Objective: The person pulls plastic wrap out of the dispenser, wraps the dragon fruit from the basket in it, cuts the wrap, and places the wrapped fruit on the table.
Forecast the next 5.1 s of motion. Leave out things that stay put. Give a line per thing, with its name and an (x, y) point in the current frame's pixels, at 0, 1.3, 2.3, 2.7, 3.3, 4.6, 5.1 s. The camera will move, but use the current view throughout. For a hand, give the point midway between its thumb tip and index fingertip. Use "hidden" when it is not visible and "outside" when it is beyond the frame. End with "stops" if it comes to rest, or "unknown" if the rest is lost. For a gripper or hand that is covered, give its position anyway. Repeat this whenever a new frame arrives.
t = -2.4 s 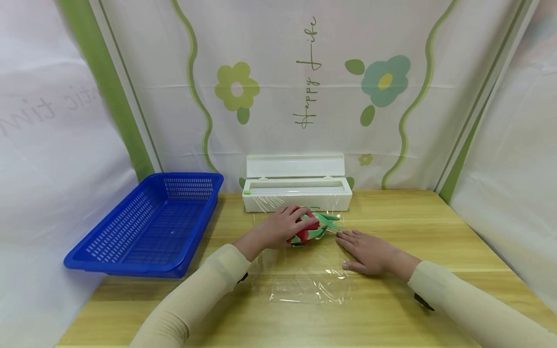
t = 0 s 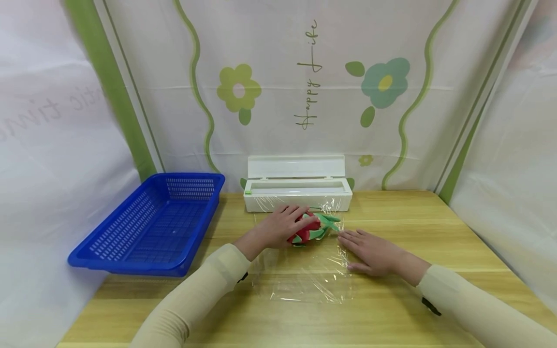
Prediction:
clear plastic wrap sheet: (302, 257) (302, 257) (302, 257) (302, 257) (301, 253) (301, 248) (301, 244)
left hand: (306, 235) (280, 243) (273, 284) (272, 292) (270, 293) (268, 282) (266, 268)
right hand: (344, 255) (343, 257) (336, 287) (337, 295) (340, 297) (342, 286) (345, 269)

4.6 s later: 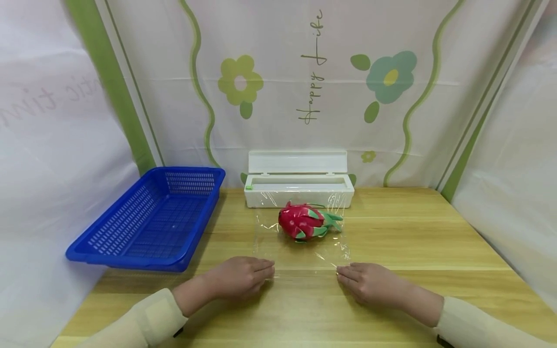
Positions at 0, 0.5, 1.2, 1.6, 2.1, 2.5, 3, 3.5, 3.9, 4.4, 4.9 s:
clear plastic wrap sheet: (303, 246) (303, 241) (304, 229) (305, 223) (303, 220) (303, 219) (302, 220) (303, 220) (305, 220) stops
left hand: (269, 279) (267, 265) (265, 234) (268, 216) (266, 208) (267, 206) (267, 206) (266, 207) (294, 233) (300, 240) (300, 237)
right hand: (344, 284) (348, 267) (348, 233) (346, 221) (342, 212) stops

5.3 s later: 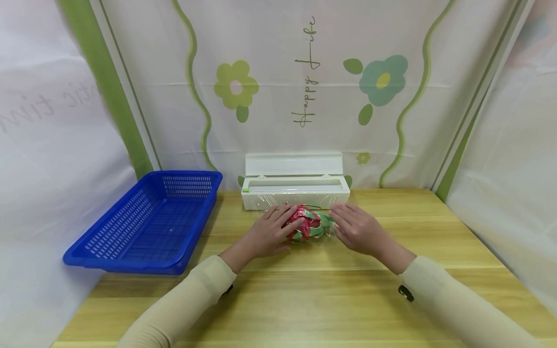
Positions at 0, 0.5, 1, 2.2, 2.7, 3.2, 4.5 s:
left hand: (297, 237) (296, 236) (294, 231) (291, 222) stops
right hand: (331, 222) (318, 233) (313, 229) (310, 222) stops

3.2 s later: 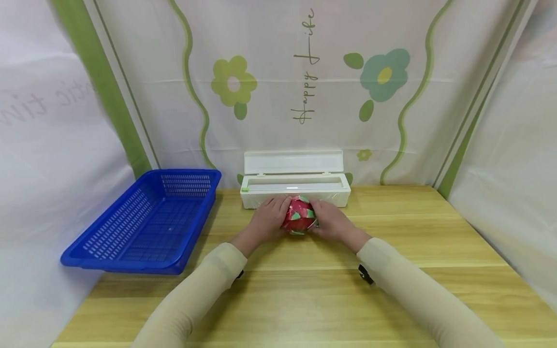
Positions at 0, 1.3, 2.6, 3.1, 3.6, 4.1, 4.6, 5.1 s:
left hand: (291, 215) (288, 218) (288, 222) (289, 221) (298, 225) (296, 219) (296, 217) (297, 213)

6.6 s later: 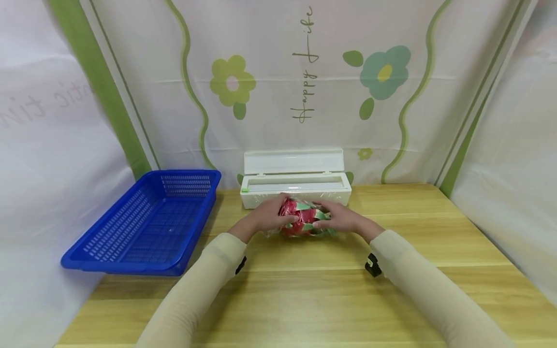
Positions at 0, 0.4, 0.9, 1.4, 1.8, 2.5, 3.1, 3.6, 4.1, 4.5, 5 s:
red and green dragon fruit: (304, 217) (303, 214) (300, 213) (299, 215) (288, 216) stops
clear plastic wrap sheet: (303, 216) (302, 212) (298, 211) (295, 213) (278, 220) stops
left hand: (295, 209) (295, 206) (293, 203) (288, 201) (279, 199) (261, 198) (254, 195) (250, 192) stops
right hand: (312, 214) (312, 212) (312, 212) (312, 212) (315, 207) (304, 198) (290, 199) (278, 198) (269, 196) (260, 194) (252, 191)

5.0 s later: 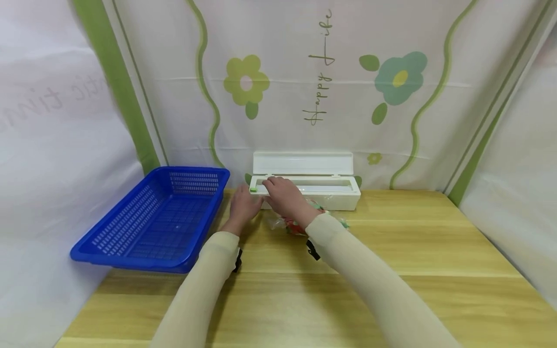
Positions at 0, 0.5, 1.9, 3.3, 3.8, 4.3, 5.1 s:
right hand: (263, 191) (260, 190) (256, 194) (260, 190) (267, 189) (272, 190) (278, 192)

